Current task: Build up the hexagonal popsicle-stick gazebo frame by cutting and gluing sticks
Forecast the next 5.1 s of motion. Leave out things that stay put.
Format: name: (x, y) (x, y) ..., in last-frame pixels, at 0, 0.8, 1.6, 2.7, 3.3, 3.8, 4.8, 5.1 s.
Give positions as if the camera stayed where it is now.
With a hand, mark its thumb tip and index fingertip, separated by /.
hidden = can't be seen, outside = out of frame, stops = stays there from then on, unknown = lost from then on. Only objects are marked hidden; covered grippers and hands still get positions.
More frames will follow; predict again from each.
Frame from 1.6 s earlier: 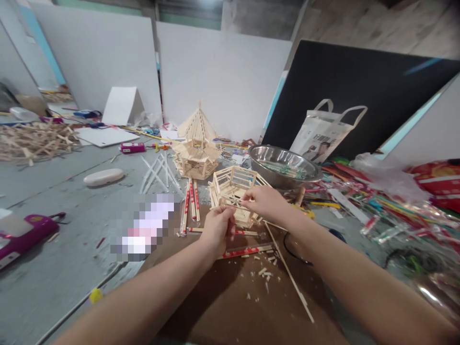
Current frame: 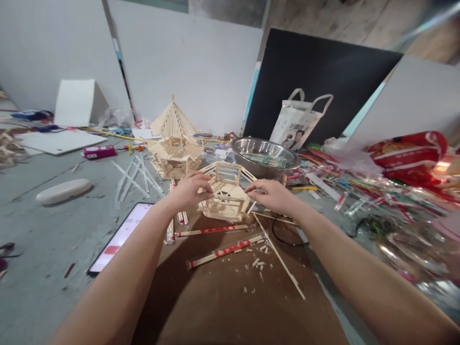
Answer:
left hand: (213, 195)/(210, 194) (214, 196)/(210, 196) (214, 195)/(212, 196) (214, 195)/(211, 197) (214, 195)/(213, 197) (201, 194)/(209, 190) (207, 196)/(209, 187) (209, 196)/(211, 189)
right hand: (249, 195)/(244, 195) (243, 199)/(239, 200) (237, 197)/(235, 199) stops

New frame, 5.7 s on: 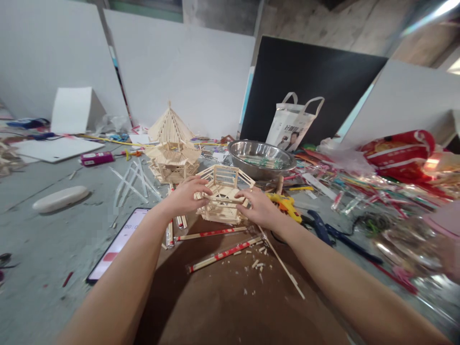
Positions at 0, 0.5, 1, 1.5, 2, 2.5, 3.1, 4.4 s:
yellow hot glue gun: (283, 201) (283, 201) (284, 203) (282, 201) (290, 166) (284, 179) stops
short flat wooden stick: (224, 198) (222, 199) (228, 198) (227, 197) (206, 165) (218, 176) (224, 182) (249, 197)
left hand: (209, 200)/(211, 196) (203, 190)/(207, 185) (221, 197)/(219, 196) (220, 196)/(220, 197) (212, 171)/(215, 174) (225, 181)/(221, 186) (232, 187)/(228, 191) (244, 196)/(238, 205)
right hand: (238, 205)/(235, 200) (261, 202)/(258, 195) (293, 207)/(295, 209) (290, 209)/(291, 208) (290, 187)/(287, 179) (281, 205)/(277, 193) (269, 195)/(267, 190) (269, 192)/(269, 190)

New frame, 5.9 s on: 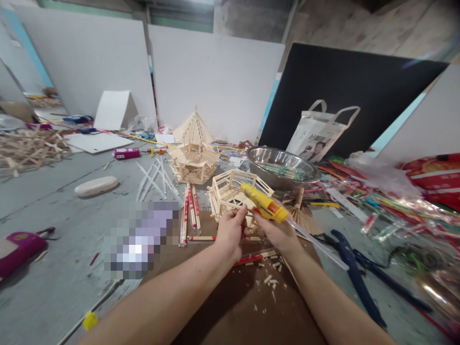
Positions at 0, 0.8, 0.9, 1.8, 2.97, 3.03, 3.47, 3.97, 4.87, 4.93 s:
yellow hot glue gun: (266, 203) (265, 205) (265, 205) (264, 204) (275, 198) (279, 199) (269, 204) (266, 203) stops
left hand: (247, 204)/(244, 215) (245, 202)/(246, 213) (246, 203)/(246, 214) (246, 203)/(247, 214) (230, 205)/(227, 203) (230, 205)/(226, 203) (230, 205)/(226, 203) (230, 205)/(226, 204) (232, 207)/(231, 201) (235, 208)/(234, 202)
right hand: (254, 212)/(255, 205) (255, 211)/(256, 201) (256, 211)/(256, 202) (254, 212)/(254, 200) (261, 207)/(262, 206) (263, 206)/(264, 205) (257, 216)/(260, 201) stops

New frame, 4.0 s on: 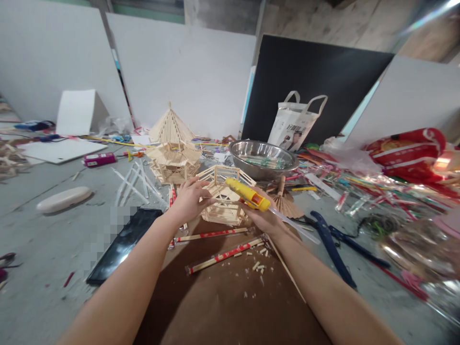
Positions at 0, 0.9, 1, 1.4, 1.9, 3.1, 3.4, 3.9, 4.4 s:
yellow hot glue gun: (249, 194) (247, 194) (247, 194) (247, 193) (249, 192) (286, 204) (287, 207) stops
short flat wooden stick: (225, 201) (225, 202) (226, 202) (232, 204) (234, 203) (218, 180) (218, 185) (220, 188) (220, 188)
left hand: (214, 201)/(211, 200) (216, 202)/(215, 197) (219, 203)/(218, 197) (232, 204)/(229, 203) (234, 202)/(233, 201) (224, 179)/(218, 184) (226, 180)/(217, 190) (226, 181)/(223, 189) (227, 181)/(223, 189)
right hand: (243, 205)/(245, 190) (241, 208)/(245, 191) (241, 208)/(244, 192) (241, 207)/(244, 192) (239, 205)/(241, 197) (278, 225)/(270, 212) (279, 228)/(268, 214) (277, 228)/(266, 211) (276, 229)/(263, 210)

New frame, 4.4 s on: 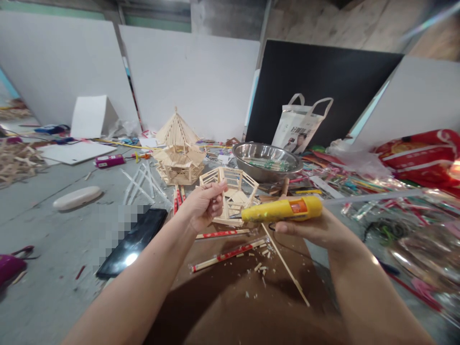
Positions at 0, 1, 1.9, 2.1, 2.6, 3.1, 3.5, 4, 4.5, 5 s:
yellow hot glue gun: (285, 210) (286, 207) (285, 209) (283, 213) (297, 188) (295, 188) (295, 190) (294, 191) (293, 196) (302, 203)
short flat wooden stick: (223, 189) (225, 189) (224, 189) (223, 190) (234, 208) (235, 210) (234, 209) (234, 209) (233, 209) (240, 230)
left hand: (229, 182)/(225, 190) (231, 185)/(226, 193) (230, 184)/(226, 192) (230, 185)/(225, 193) (241, 198)/(228, 206) (243, 200)/(231, 206) (241, 199)/(229, 206) (240, 200)/(228, 206) (240, 200)/(227, 206) (251, 221)/(236, 227)
right hand: (276, 229)/(263, 210) (274, 226)/(260, 205) (276, 229)/(261, 209) (277, 235)/(263, 217) (284, 198)/(283, 197) (281, 198)/(277, 188) (280, 199)/(275, 190) (278, 202)/(273, 192) (278, 208)/(273, 198) (288, 212)/(286, 213)

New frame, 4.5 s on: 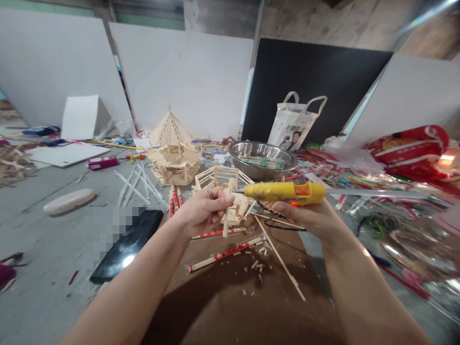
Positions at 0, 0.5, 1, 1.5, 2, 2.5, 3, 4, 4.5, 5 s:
yellow hot glue gun: (287, 193) (296, 200) (282, 231) (281, 232) (280, 233) (280, 235) (284, 232) (279, 264) (279, 262) (281, 260)
short flat wooden stick: (228, 208) (235, 229) (231, 250) (231, 250) (230, 249) (231, 248) (228, 244) (217, 221) stops
left hand: (235, 199)/(222, 205) (246, 219)/(232, 225) (240, 240)/(225, 245) (239, 240)/(225, 245) (239, 239)/(226, 244) (239, 239)/(226, 244) (235, 233)/(225, 239) (216, 212)/(214, 219) stops
right hand: (272, 206)/(267, 196) (282, 209)/(281, 211) (270, 240)/(271, 241) (270, 242)/(268, 236) (269, 243)/(265, 235) (268, 248)/(266, 239) (272, 242)/(270, 241) (262, 268)/(267, 255) (263, 266)/(268, 255) (266, 263)/(272, 257)

